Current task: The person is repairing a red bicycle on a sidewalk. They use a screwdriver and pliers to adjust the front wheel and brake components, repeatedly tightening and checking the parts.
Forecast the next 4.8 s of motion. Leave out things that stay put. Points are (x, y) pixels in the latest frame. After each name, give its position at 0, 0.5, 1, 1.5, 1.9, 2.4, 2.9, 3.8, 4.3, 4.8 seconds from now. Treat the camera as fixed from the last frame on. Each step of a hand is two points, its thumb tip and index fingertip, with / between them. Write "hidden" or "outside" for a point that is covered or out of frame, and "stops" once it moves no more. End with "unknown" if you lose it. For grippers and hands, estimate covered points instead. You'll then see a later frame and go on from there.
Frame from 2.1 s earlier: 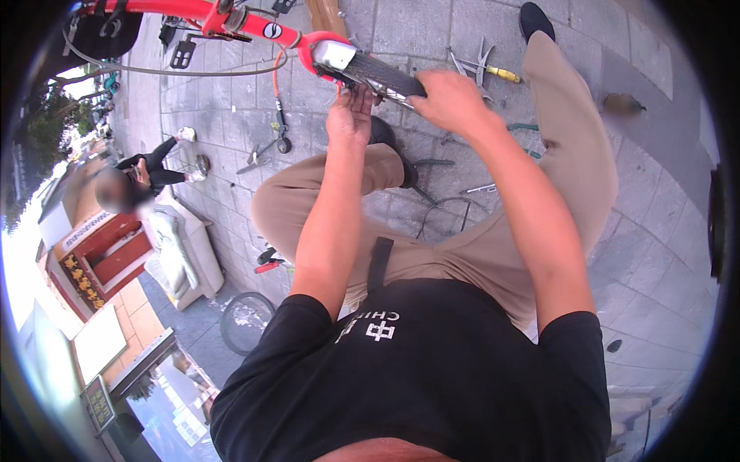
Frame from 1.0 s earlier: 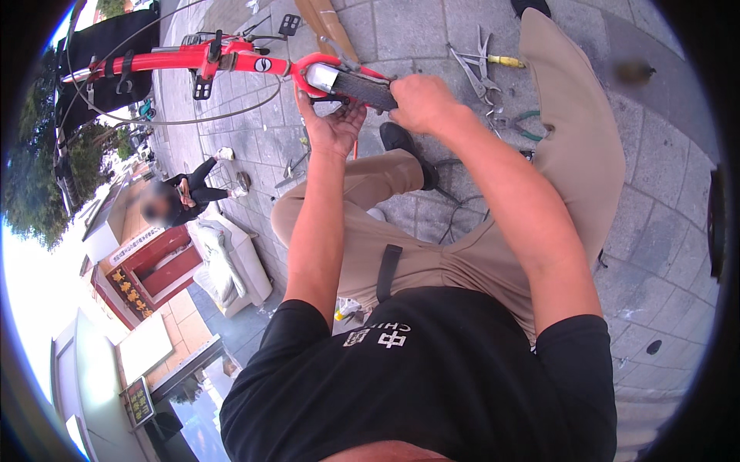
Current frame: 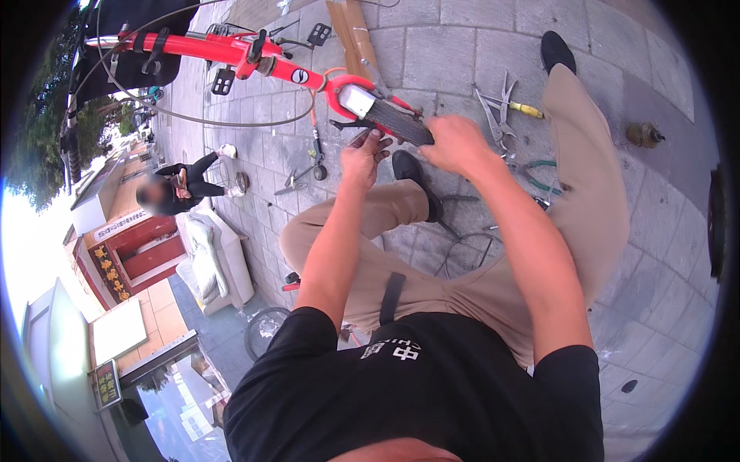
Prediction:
red folding bicycle: (299, 76) (305, 79) (308, 78) (314, 74) (333, 60) (346, 39) (340, 37) stops
left hand: (376, 132)/(378, 131) (381, 132)/(385, 134) (381, 133)/(385, 135) (386, 131)/(380, 130) (398, 122)/(370, 108) (408, 116)/(380, 103) (410, 114)/(386, 104) (409, 117)/(394, 106) stops
right hand: (427, 150)/(436, 136) (430, 154)/(441, 138) (431, 156)/(442, 139) (435, 147)/(446, 129) (429, 135)/(434, 110) (368, 92)/(385, 86) (366, 90)/(380, 88) (366, 101)/(378, 94) (372, 86)/(385, 82) (367, 99)/(380, 94)

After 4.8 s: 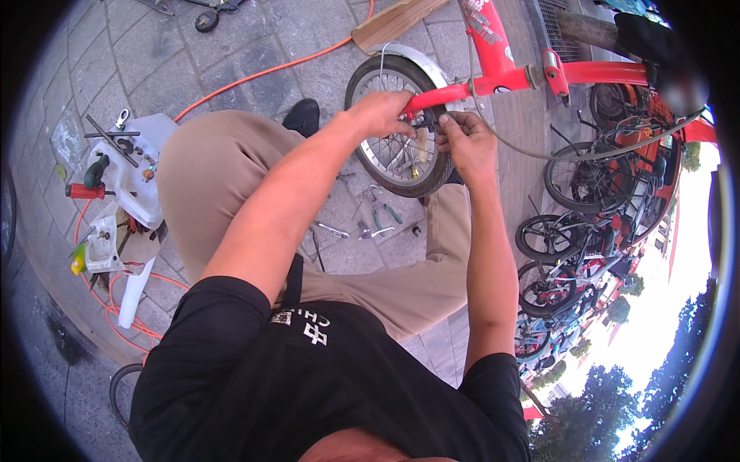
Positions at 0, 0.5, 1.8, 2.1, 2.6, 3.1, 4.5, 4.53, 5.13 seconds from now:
red folding bicycle: (499, 82) (499, 82) (500, 82) (500, 82) (500, 81) (500, 80) (479, 61) (477, 60) (451, 37)
green-handled pliers: (382, 210) (382, 210) (382, 210) (382, 210) (382, 210) (382, 210) (382, 210) (378, 210) (364, 199)
left hand: (411, 136)/(408, 108) (409, 134)/(408, 108) (408, 125)/(412, 128) (409, 125)/(413, 126) (408, 123)/(411, 125) (406, 120)/(410, 124) (410, 126)/(396, 92) (410, 127)/(396, 93) (392, 128)/(387, 91)
right hand: (445, 117)/(444, 119) (450, 116)/(450, 119) (452, 115)/(451, 117) (450, 117)/(449, 119) (452, 116)/(451, 117) (450, 115)/(449, 117) (383, 224)/(398, 215) (379, 226)/(396, 215) (370, 217)/(382, 205)

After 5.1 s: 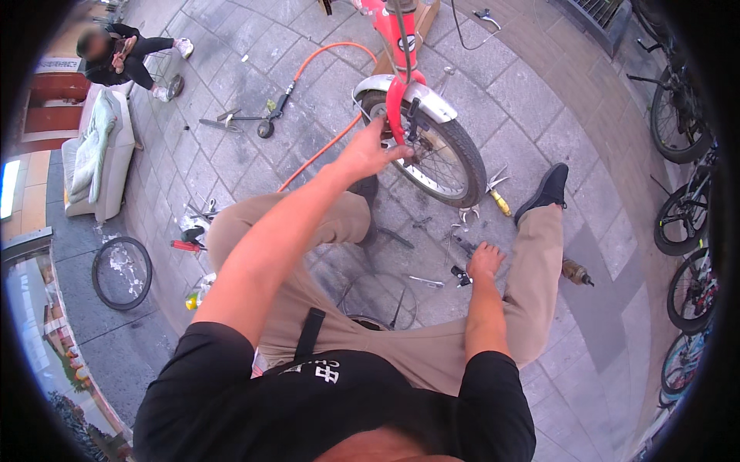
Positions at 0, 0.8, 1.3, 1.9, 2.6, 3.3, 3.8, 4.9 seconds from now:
red folding bicycle: (405, 44) (406, 44) (416, 54) (420, 60) (423, 43) (420, 46) (418, 48) (428, 40)
green-handled pliers: (465, 245) (464, 247) (426, 212) (410, 169) (445, 257) (465, 255) stops
left hand: (410, 154)/(396, 124) (420, 125)/(400, 87) (433, 110)/(400, 77) (434, 110)/(406, 76) (402, 153)/(399, 76) (407, 135)/(403, 139) (404, 122)/(396, 113) (418, 119)/(399, 109)
right hand: (475, 262)/(486, 247) (460, 264)/(474, 257) (409, 216)/(413, 219) (391, 169)/(395, 174) (444, 240)/(467, 226) (432, 114)/(432, 96) (409, 131)/(420, 114) (427, 126)/(430, 108)

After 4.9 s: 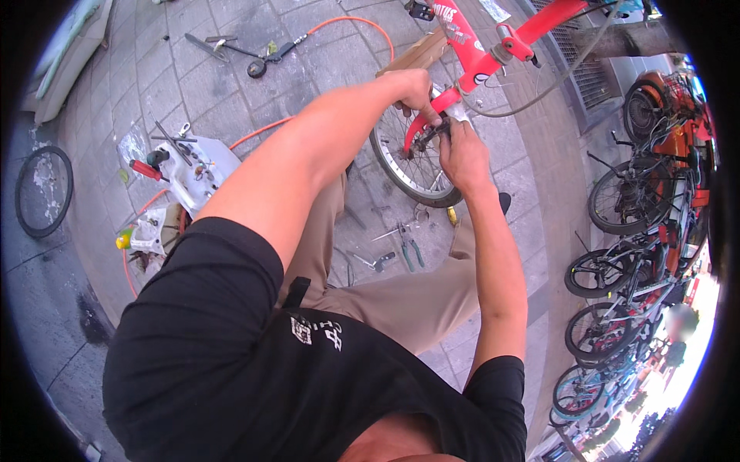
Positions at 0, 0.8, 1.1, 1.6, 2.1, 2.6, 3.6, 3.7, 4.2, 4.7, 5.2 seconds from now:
red folding bicycle: (478, 74) (478, 74) (469, 75) (456, 63) (448, 61) (448, 59) (431, 51) (440, 58) (435, 60) (459, 71) (471, 72)
gray brake cable: (555, 84) (565, 90) (518, 75) (469, 36) (456, 6) (465, 4) outside outside outside (479, 61) (512, 69)
left hand: (435, 126)/(418, 110) (431, 134)/(432, 97) (437, 130)/(434, 93) (423, 115)/(424, 81) (422, 114)/(420, 80) (424, 116)/(416, 84) (396, 83)/(390, 80) (404, 89)/(400, 85) (398, 96)/(394, 87) (427, 122)/(424, 117) (436, 135)/(433, 131)
right hand: (443, 136)/(451, 123) (475, 122)/(485, 117) (475, 99)/(465, 97) (464, 102)/(460, 93) (463, 103)/(457, 97) (462, 109)/(456, 95) (472, 194)/(465, 192) (485, 203)/(485, 202) (478, 127)/(477, 110) (479, 171)/(478, 161) (442, 171)/(440, 157)

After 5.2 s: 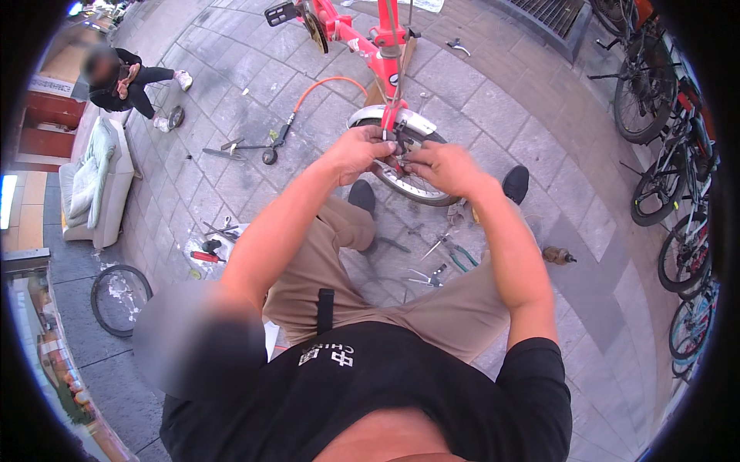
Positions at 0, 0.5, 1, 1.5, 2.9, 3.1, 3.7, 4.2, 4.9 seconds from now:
red folding bicycle: (392, 79) (394, 80) (391, 80) (391, 81) (372, 81) stops
gray brake cable: (393, 58) (348, 58) (355, 56) (362, 56) (304, 94) (304, 97) (311, 96) (328, 95) (315, 96)
left hand: (394, 145)/(396, 143) (382, 121)/(381, 114) (390, 114)/(389, 116) (405, 141)/(375, 112) (392, 149)/(335, 117) (398, 146)/(335, 118) (391, 138)/(343, 117) (391, 134)/(374, 128) (398, 135)/(387, 139)
right hand: (414, 171)/(409, 160) (411, 117)/(413, 114) (414, 118)/(418, 114) (421, 115)/(429, 113) (401, 132)/(405, 141) (399, 134)/(404, 144) (407, 135)/(411, 144) (417, 135)/(418, 143) (409, 128)/(412, 138)

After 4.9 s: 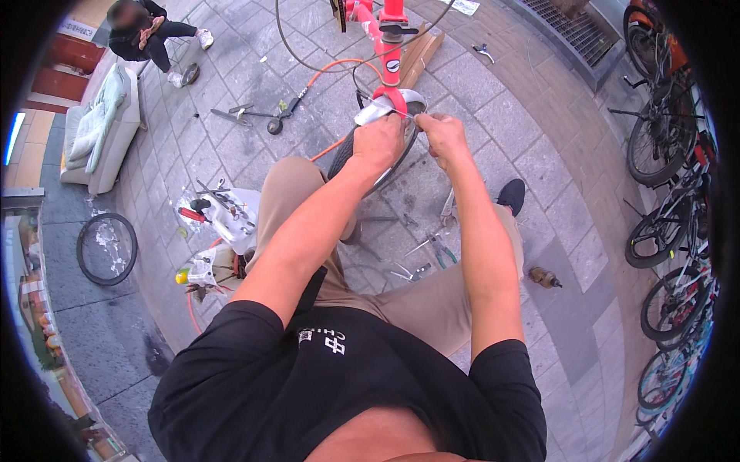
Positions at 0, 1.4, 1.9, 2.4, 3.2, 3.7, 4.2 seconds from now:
gray brake cable: (330, 70) (439, 40) (489, 45) (542, 59) (469, 48) (393, 40) (397, 34)
small black brake part: hidden hidden hidden hidden (279, 156) (446, 211) (460, 220)
left hand: (405, 124)/(394, 126) (267, 195)/(273, 196) (307, 223)/(304, 221) (299, 210)/(299, 210) (274, 149)/(283, 147) (422, 201)/(443, 184) (445, 236)/(458, 203)
right hand: (418, 119)/(419, 129) (532, 135)/(536, 130) (651, 163)/(654, 154) (662, 212)/(666, 207) (656, 273)/(659, 271) (429, 215)/(433, 203) (474, 214)/(476, 206)

